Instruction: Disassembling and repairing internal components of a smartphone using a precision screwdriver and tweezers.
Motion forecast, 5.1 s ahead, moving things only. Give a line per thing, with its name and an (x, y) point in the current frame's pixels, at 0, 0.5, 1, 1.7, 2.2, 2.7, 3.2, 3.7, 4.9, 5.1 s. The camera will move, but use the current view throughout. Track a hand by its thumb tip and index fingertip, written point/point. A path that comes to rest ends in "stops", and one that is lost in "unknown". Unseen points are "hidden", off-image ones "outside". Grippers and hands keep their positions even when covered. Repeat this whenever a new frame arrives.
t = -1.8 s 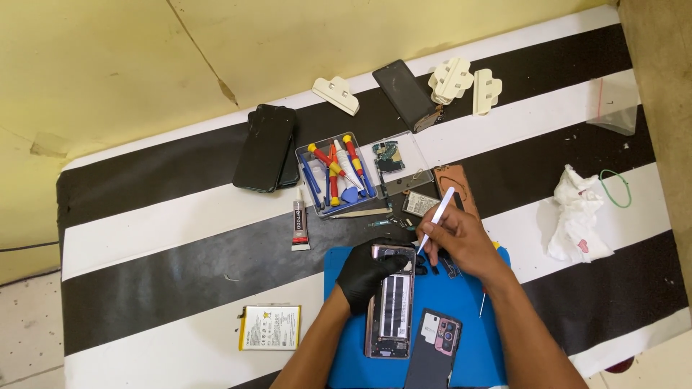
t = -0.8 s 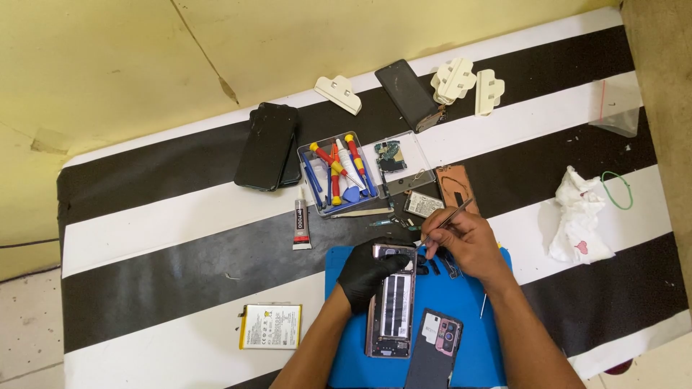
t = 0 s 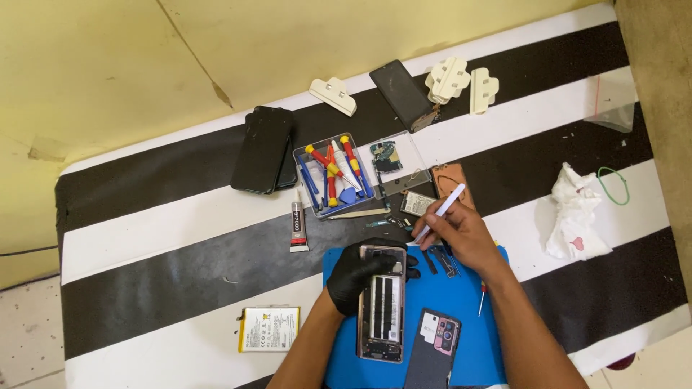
metal tweezers: (439, 214) (426, 223) (428, 225) (427, 244) (425, 241) (420, 238) stops
left hand: (403, 260)/(406, 245) (384, 247)/(392, 237) (396, 255)/(401, 238) (395, 255)/(395, 240) (398, 260)/(396, 241) (400, 265)/(396, 242) stops
right hand: (430, 217)/(425, 221) (416, 227)/(415, 230) (416, 228)/(417, 231) (418, 250)/(415, 246) (411, 251)/(407, 253) (411, 246)/(407, 247) stops

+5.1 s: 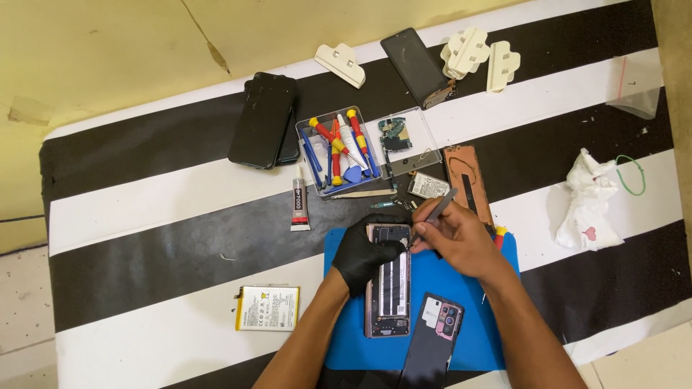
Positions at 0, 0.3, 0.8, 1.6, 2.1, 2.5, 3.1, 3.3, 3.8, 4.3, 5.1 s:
metal tweezers: (432, 218) (432, 218) (432, 219) (427, 217) (428, 218) (431, 215) (431, 219) (433, 233) (444, 265) (439, 277) (413, 283)
right hand: (418, 229)/(415, 225) (418, 228)/(415, 225) (418, 229)/(415, 226) (417, 227)/(413, 223) (420, 225)/(415, 220) (420, 226)/(413, 224) (417, 232)/(412, 230) (416, 238)/(422, 243) (420, 252)/(427, 261) (415, 258)/(424, 266) (398, 264)/(408, 272)

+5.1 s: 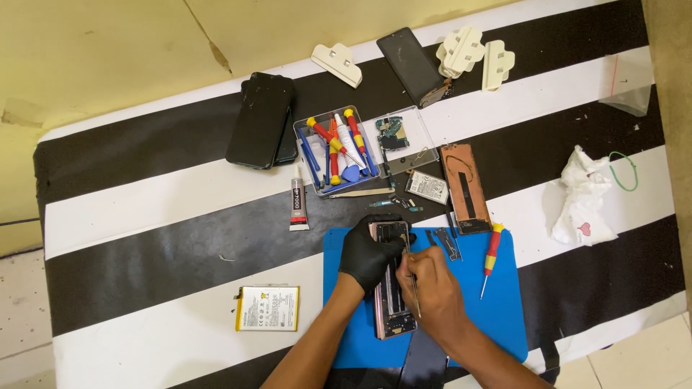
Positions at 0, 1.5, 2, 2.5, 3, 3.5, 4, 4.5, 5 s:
metal tweezers: (413, 281) (449, 263) (447, 259) (446, 259) (441, 245) (441, 238) (438, 233) (441, 235) (442, 239)
right hand: (399, 262)/(408, 270) (426, 255)/(432, 252) (426, 251)/(430, 249) (423, 253)/(428, 249) (420, 244)/(423, 240) (420, 235)/(422, 239) (420, 229)/(426, 228) (422, 233)/(430, 230) (423, 238)/(434, 235)

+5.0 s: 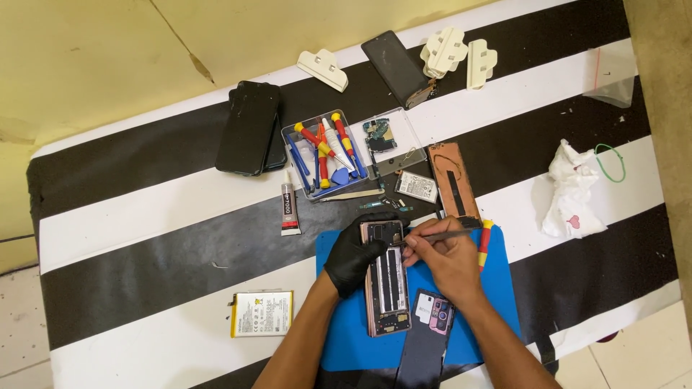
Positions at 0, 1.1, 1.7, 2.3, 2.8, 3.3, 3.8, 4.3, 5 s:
left hand: (391, 241)/(390, 220) (389, 252)/(391, 220) stops
right hand: (413, 237)/(424, 233) (413, 243)/(422, 242) (415, 244)/(425, 240) (414, 243)/(423, 241) (414, 244)/(421, 241) (413, 245)/(416, 244) (413, 244)/(416, 241) (411, 252)/(417, 251) (409, 247)/(415, 246)

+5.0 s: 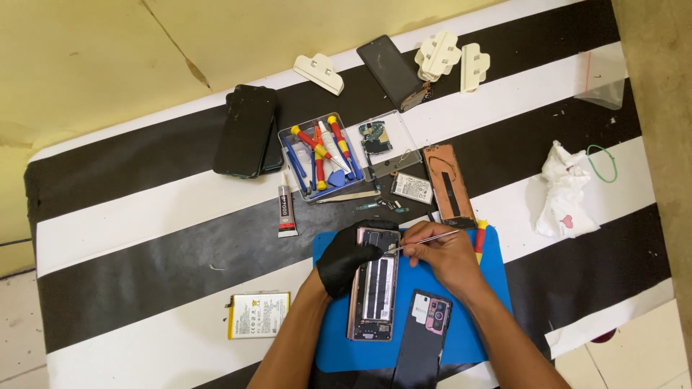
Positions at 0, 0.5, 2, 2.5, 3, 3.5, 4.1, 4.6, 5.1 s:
metal tweezers: (424, 241) (423, 239) (434, 228) (438, 228) (444, 230) (431, 234) (427, 232) (421, 227) (419, 226)
left hand: (385, 253)/(391, 227) (388, 251)/(393, 225) (374, 253)/(388, 223) (372, 253)/(387, 220) (371, 249)/(387, 220) (379, 249)/(387, 220) (386, 252)/(389, 226) (389, 255)/(388, 230) (384, 242)/(387, 227)
right hand: (404, 247)/(410, 246) (404, 245)/(408, 243) (415, 227)/(417, 229) (421, 224)/(424, 227) (423, 224)/(428, 224) (417, 242)/(426, 224) (412, 242)/(432, 220) (406, 238)/(421, 220) (404, 238)/(415, 220)

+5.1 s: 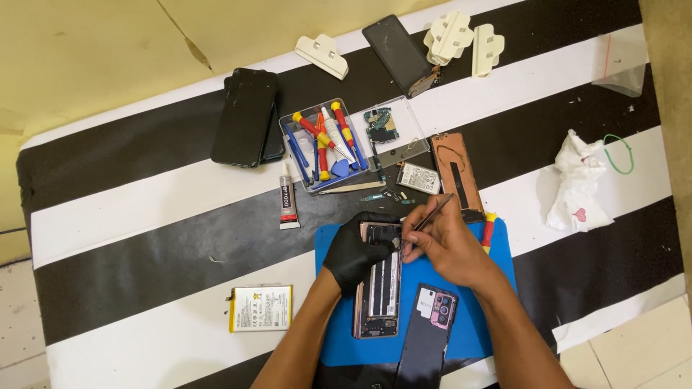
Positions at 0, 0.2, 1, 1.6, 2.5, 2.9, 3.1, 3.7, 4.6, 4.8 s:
metal tweezers: (426, 220) (425, 220) (457, 234) (420, 243) (424, 240) (425, 238) (424, 239) (425, 246) (445, 240) (443, 239)
left hand: (389, 237)/(393, 220) (399, 259)/(390, 222) (392, 246)/(390, 217) (396, 247)/(396, 215) stops
right hand: (410, 232)/(422, 214) (409, 233)/(420, 215) (444, 225)/(438, 240) (402, 246)/(398, 250) (405, 255)/(403, 246) (407, 256)/(403, 244) (408, 254)/(403, 244) (418, 255)/(409, 249) (417, 253)/(421, 245) (417, 248)/(420, 247)

